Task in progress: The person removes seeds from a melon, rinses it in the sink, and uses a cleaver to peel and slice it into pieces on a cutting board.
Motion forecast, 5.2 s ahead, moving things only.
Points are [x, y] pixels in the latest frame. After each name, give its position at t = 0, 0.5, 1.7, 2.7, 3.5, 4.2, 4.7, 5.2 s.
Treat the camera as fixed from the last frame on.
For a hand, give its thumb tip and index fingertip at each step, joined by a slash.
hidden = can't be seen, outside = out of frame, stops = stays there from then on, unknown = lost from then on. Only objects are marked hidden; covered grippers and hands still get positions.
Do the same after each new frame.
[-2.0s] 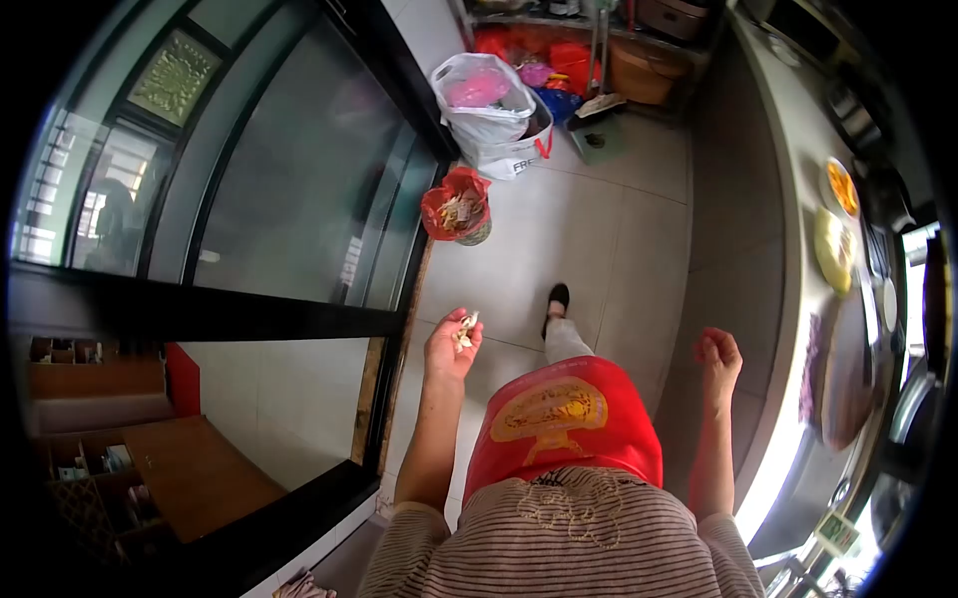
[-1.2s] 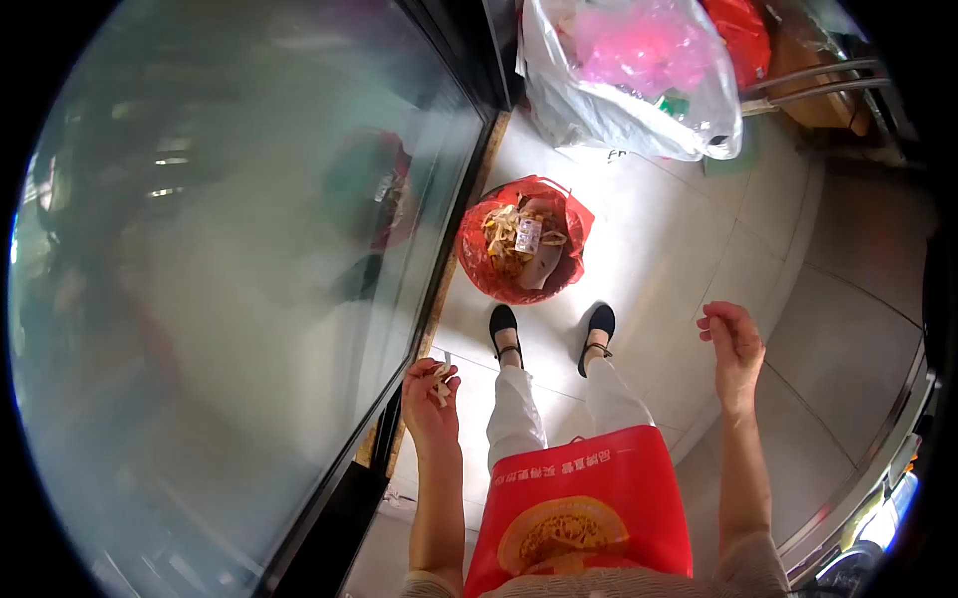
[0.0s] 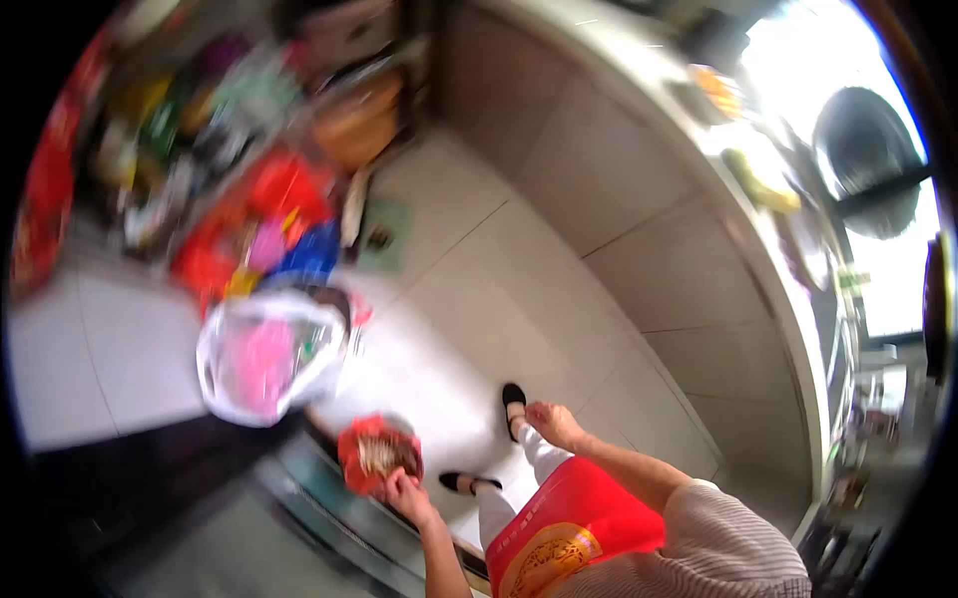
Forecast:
pale winter melon wedge: [763, 179] [763, 179] [828, 223] [822, 261] [829, 258] [826, 252] [814, 218] [486, 431]
clear plastic wrap: hidden hidden [829, 202] [836, 233] [830, 243] [801, 215] [824, 286] [563, 485]
left hand: [406, 475]/[402, 469] [684, 272]/[676, 265] [826, 208]/[811, 182] [823, 229]/[819, 227] [832, 251]/[830, 221] [802, 195]/[796, 182] [818, 236]/[806, 238] [516, 479]/[498, 462]
right hand: [531, 417]/[527, 410] [728, 325]/[722, 318] [841, 251]/[840, 247] [848, 234]/[851, 232] [837, 269]/[833, 274] [845, 264]/[843, 268] [828, 219]/[829, 207] [533, 422]/[531, 365]

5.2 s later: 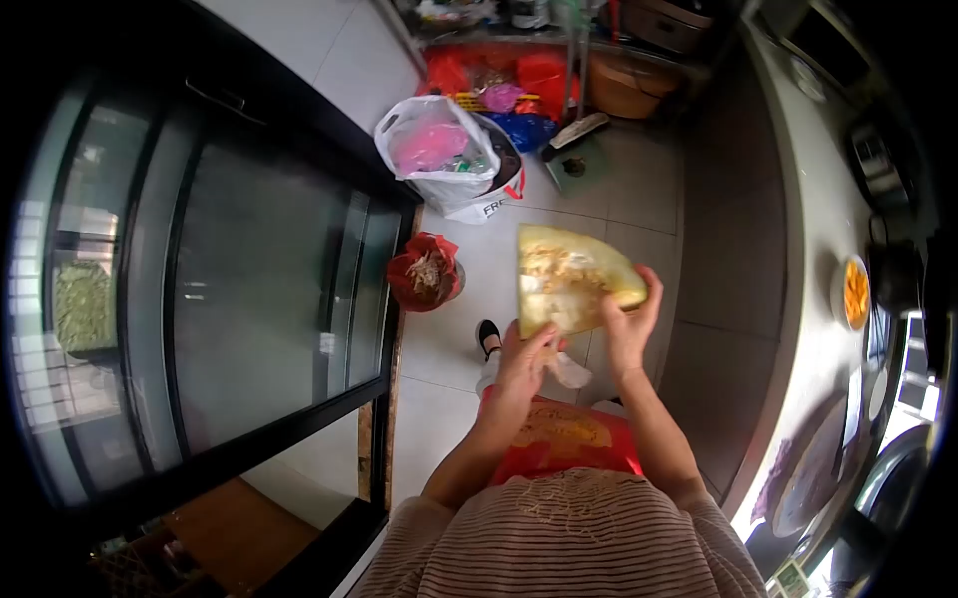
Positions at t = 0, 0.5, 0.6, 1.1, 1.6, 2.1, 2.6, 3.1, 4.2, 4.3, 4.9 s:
pale winter melon wedge: [572, 280] [402, 245] [405, 245] [388, 229] [530, 281] [562, 316] [537, 312] [519, 318] [515, 318] [515, 318] [510, 310]
steel cleaver: [853, 407] [853, 407] [853, 407] [853, 407] [853, 407] [842, 413] [714, 383] [480, 280] [464, 289] [463, 291] [459, 319]
clear plastic wrap: [564, 368] [386, 282] [398, 272] hidden hidden hidden hidden hidden hidden hidden [498, 261]
left hand: [552, 325]/[548, 312] [382, 281]/[384, 276] [384, 273]/[389, 274] [381, 255]/[390, 247] [486, 286]/[511, 260] [526, 324]/[540, 289] [527, 328]/[510, 306] [543, 344]/[529, 313] [498, 322]/[485, 297] stops
right hand: [608, 293]/[636, 266] [414, 239]/[430, 222] [417, 239]/[433, 222] [395, 229]/[423, 207] [750, 445]/[771, 438] [824, 476]/[844, 446] [703, 404]/[700, 404] [604, 310]/[606, 308] [534, 283]/[537, 288] [537, 284]/[539, 288] [532, 295]/[540, 295]

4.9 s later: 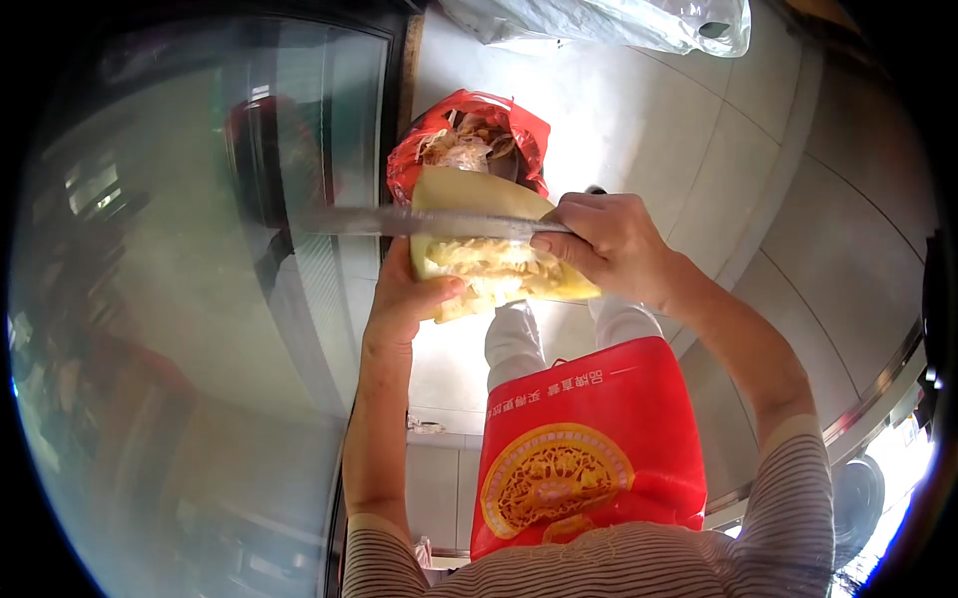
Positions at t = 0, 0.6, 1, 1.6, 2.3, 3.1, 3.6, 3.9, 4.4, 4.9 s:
pale winter melon wedge: [491, 251] [459, 240] [460, 244] [459, 233] [451, 211] [456, 209] [466, 220] [464, 213] [449, 213] [445, 221]
steel cleaver: [427, 224] [577, 175] [526, 158] [499, 158] [463, 145] [473, 145] [465, 152] [482, 141] [473, 186] [520, 156]
left hand: [459, 284]/[442, 221] [473, 285]/[423, 244] [479, 283]/[442, 235] [483, 251]/[447, 223] [480, 218]/[432, 206] [473, 221]/[436, 218] [483, 224]/[447, 222] [481, 227]/[447, 225] [464, 229]/[427, 228] [453, 235]/[420, 233]
right hand: [537, 242]/[558, 234] [595, 272]/[590, 284] [568, 247]/[566, 267] [538, 225]/[538, 237] [491, 209]/[503, 221] [499, 201]/[514, 211] [494, 203]/[512, 211] [508, 192]/[522, 199] [519, 244]/[523, 233] [545, 222]/[553, 234]

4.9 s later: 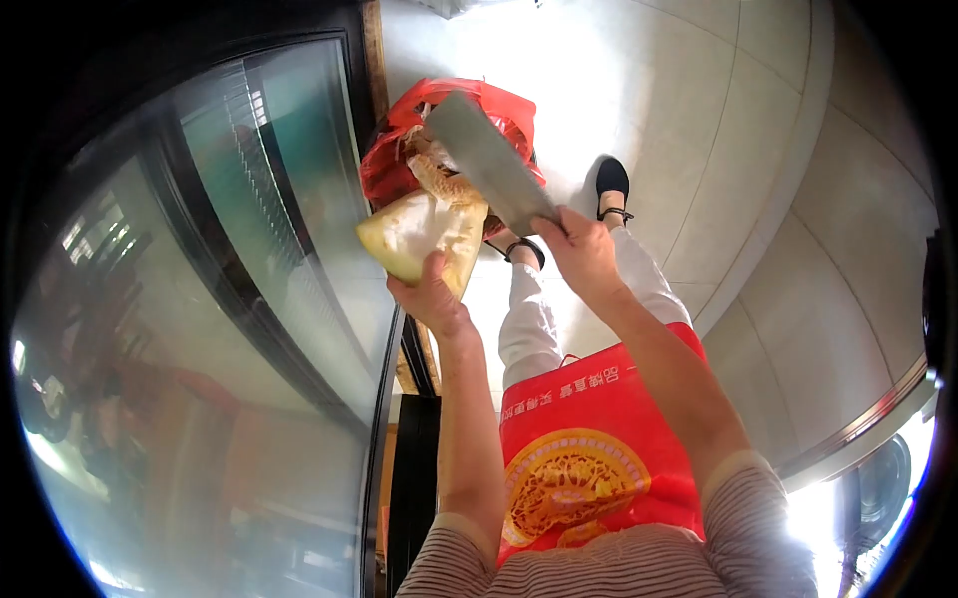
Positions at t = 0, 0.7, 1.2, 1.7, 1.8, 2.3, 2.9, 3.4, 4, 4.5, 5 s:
pale winter melon wedge: [427, 235] [436, 238] [431, 233] [437, 233] [434, 233] [427, 239] [435, 240] [433, 244] [415, 179] [474, 248] [544, 324]
steel cleaver: [488, 161] [478, 156] [457, 157] [411, 172] [405, 178] [446, 156] [476, 159] [522, 129] [539, 131] [487, 93] [576, 105]
left hand: [436, 251]/[403, 250] [447, 265]/[414, 247] [449, 250]/[411, 249] [467, 249]/[427, 245] [465, 249]/[425, 246] [446, 258]/[408, 260] [446, 267]/[420, 240] [431, 279]/[428, 258] [420, 221]/[420, 193] [473, 320]/[428, 251] [455, 343]/[415, 325]
right hand: [537, 223]/[550, 234] [525, 210]/[535, 222] [512, 222]/[519, 217] [479, 224]/[474, 203] [481, 220]/[473, 200] [502, 216]/[505, 208] [509, 217]/[516, 236] [544, 216]/[542, 227] [557, 223]/[547, 233] [510, 256]/[533, 177] [592, 336]/[594, 250]

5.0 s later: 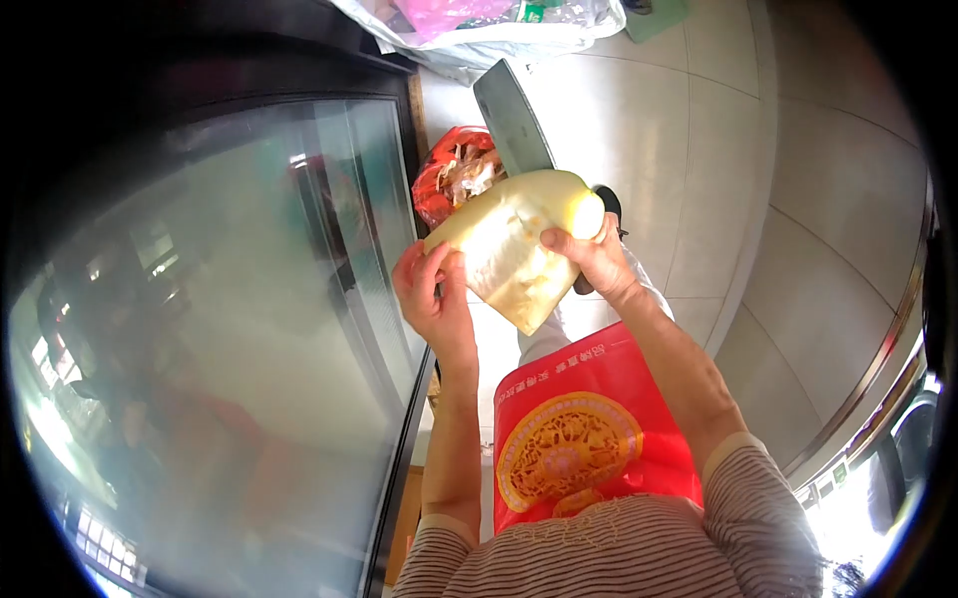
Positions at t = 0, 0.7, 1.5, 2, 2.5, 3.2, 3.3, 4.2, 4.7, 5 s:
pale winter melon wedge: [513, 242] [554, 243] [508, 216] [494, 202] [498, 198] [529, 201] [533, 201] [526, 205] stops
steel cleaver: [512, 123] [541, 142] [534, 118] [518, 104] [522, 101] [571, 111] [577, 109] [572, 122] stops
left hand: [462, 260]/[438, 243] [536, 245]/[533, 219] [488, 257]/[484, 248] [490, 239]/[484, 234] [492, 238]/[490, 219] [433, 223]/[437, 212] [434, 218]/[437, 211] [494, 233]/[494, 227] [457, 220]/[454, 219] [473, 228]/[469, 234]
right hand: [539, 239]/[542, 203] [558, 243]/[561, 208] [536, 218]/[545, 174] [520, 211]/[534, 161] [520, 205]/[536, 157] [553, 204]/[574, 173] [558, 203]/[577, 174] [546, 212]/[570, 178] [543, 201]/[566, 172] [544, 209]/[567, 180]

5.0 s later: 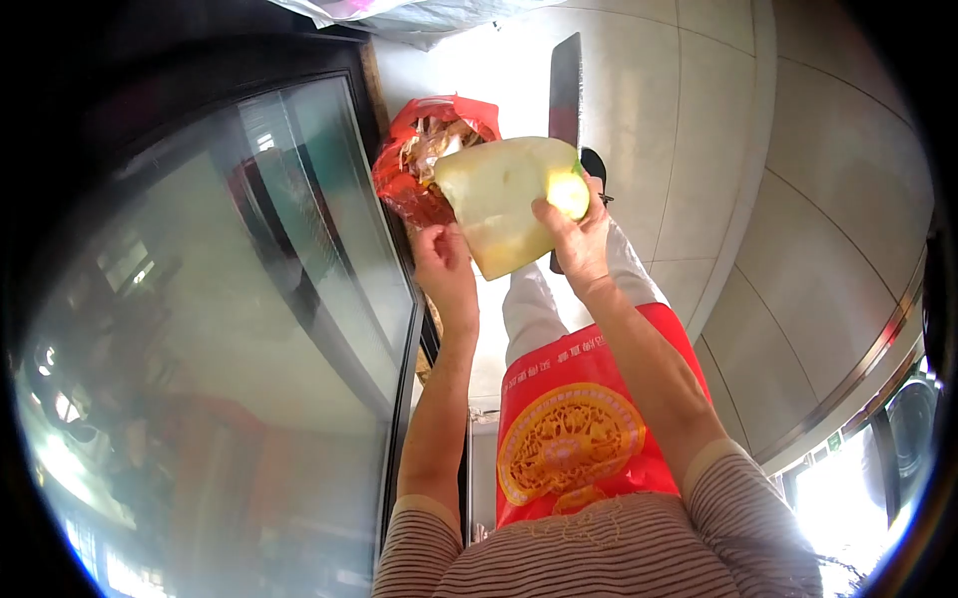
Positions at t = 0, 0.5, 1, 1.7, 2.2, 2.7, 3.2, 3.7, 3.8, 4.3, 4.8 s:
pale winter melon wedge: [507, 197] [518, 198] [518, 199] [503, 254] [476, 268] [455, 279] [445, 265] [420, 307] [404, 340] [364, 439] [774, 578]
steel cleaver: [566, 93] [561, 103] [552, 101] [508, 137] [508, 132] [477, 205] [462, 166] [441, 195] [451, 213] [529, 402] [806, 544]
left hand: [452, 224]/[448, 230] [495, 192]/[487, 186] [494, 201]/[489, 192] [509, 223]/[482, 188] [472, 252]/[483, 227] [443, 261]/[455, 242] [429, 266]/[441, 242] [404, 317]/[415, 290] [396, 339]/[406, 310] [358, 464]/[374, 391] outside/[814, 553]
right hand: [538, 203]/[561, 162] [536, 215]/[559, 165] [532, 217]/[555, 163] [514, 226]/[523, 185] [553, 222]/[562, 184] [562, 195]/[572, 200] [525, 159]/[532, 163] [516, 211]/[505, 190] [522, 239]/[512, 212] [604, 435]/[602, 419] [740, 573]/[752, 569]

